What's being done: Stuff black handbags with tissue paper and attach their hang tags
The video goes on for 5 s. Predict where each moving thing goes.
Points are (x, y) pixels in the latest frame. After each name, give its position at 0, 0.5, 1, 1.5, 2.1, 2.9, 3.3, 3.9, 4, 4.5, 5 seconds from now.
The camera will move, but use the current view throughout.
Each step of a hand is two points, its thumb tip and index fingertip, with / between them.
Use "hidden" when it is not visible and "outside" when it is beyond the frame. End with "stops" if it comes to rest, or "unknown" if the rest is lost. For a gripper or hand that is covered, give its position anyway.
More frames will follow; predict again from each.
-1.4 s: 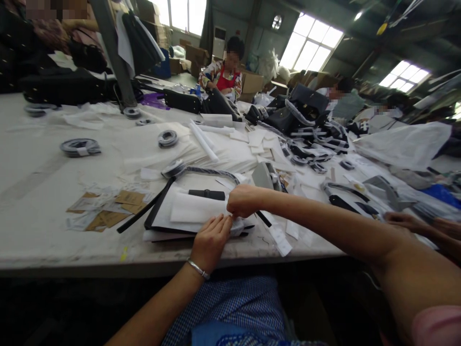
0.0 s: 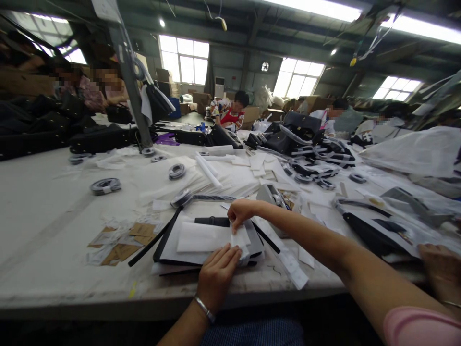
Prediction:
black handbag with white wrapping: (207, 240) (207, 240) (207, 240) (207, 240) (216, 233) (210, 229) (209, 229) (206, 225) (204, 224) (217, 223) (220, 243)
white tissue paper strip: hidden hidden hidden hidden hidden hidden (281, 256) (254, 293) (252, 299) (215, 295) (215, 229)
piece of clear tape: (235, 234) (234, 220) (235, 232) hidden hidden hidden hidden hidden hidden hidden hidden
left hand: (235, 260)/(242, 251) (236, 261)/(243, 252) (234, 263)/(244, 253) (234, 264)/(244, 252) (198, 262)/(208, 244) (190, 261)/(192, 243) (190, 260)/(192, 243) (189, 256)/(185, 237) (188, 255)/(183, 236) (196, 254)/(199, 238) (201, 272)/(216, 260)
right hand: (234, 234)/(236, 224) (232, 215)/(228, 211) (228, 230)/(228, 226) (246, 268)/(236, 244) (244, 271)/(241, 261) (242, 262)/(235, 250) (279, 245)/(276, 243) (240, 262)/(242, 237) (228, 265)/(233, 235) (198, 252)/(191, 240) (218, 221)/(214, 220)

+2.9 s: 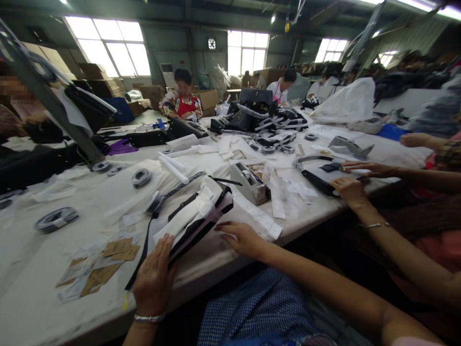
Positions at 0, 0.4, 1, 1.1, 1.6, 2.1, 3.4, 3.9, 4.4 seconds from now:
black handbag with white wrapping: (189, 221) (187, 221) (183, 219) (180, 219) (193, 213) (201, 229) (207, 227) stops
white tissue paper strip: hidden (258, 220) (240, 257) (241, 262) (208, 273) (192, 219) (178, 237) (179, 249) (181, 250)
left hand: (175, 256)/(170, 239) (176, 254)/(170, 238) (173, 251)/(162, 236) (172, 251)/(159, 236) (179, 247)/(175, 232) (186, 260)/(198, 244) (188, 261)/(198, 245) (185, 263)/(188, 250) (189, 264)/(179, 248)
right hand: (224, 237)/(215, 230) (255, 212)/(253, 212) (223, 238)/(221, 217) (214, 245)/(214, 219) (183, 245)/(174, 237) (192, 211)/(189, 211) (173, 230)/(169, 230) (190, 247)/(174, 254) (191, 252)/(175, 257)

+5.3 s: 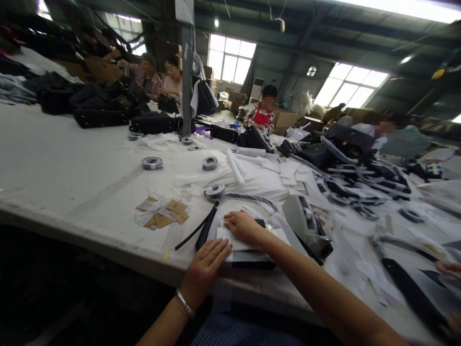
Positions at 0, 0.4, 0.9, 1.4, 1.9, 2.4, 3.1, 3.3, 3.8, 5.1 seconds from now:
white tissue paper strip: (224, 240) (225, 243) (227, 251) (228, 252) (228, 262) (223, 289) (227, 287) (225, 258) (226, 249) (228, 246)
right hand: (226, 224)/(223, 228) (235, 255)/(228, 243) (234, 265)/(228, 265) (235, 274)/(229, 275) (240, 292)/(228, 287) (227, 294)/(216, 290) (231, 288)/(221, 286) (233, 258)/(227, 258) (227, 241)/(230, 242) unknown

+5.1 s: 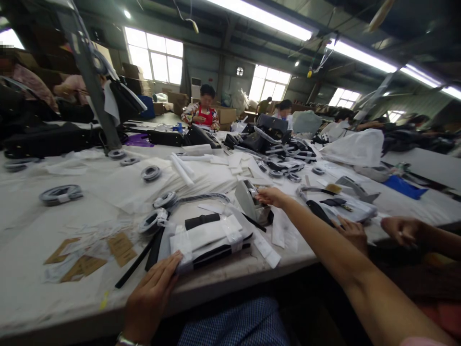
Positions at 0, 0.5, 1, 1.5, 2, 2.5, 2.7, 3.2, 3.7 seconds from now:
piece of clear tape: hidden (274, 226) (276, 217) (273, 224) (189, 251) (183, 249) (182, 248) (183, 249) (182, 245)

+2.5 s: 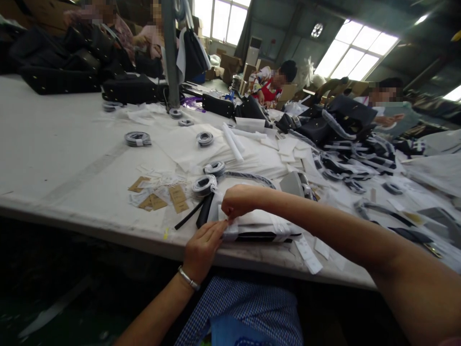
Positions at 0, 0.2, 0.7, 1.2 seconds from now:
right hand: (231, 220)/(230, 217) (232, 218)/(231, 218) (230, 221)/(232, 214) (225, 215)/(228, 204)

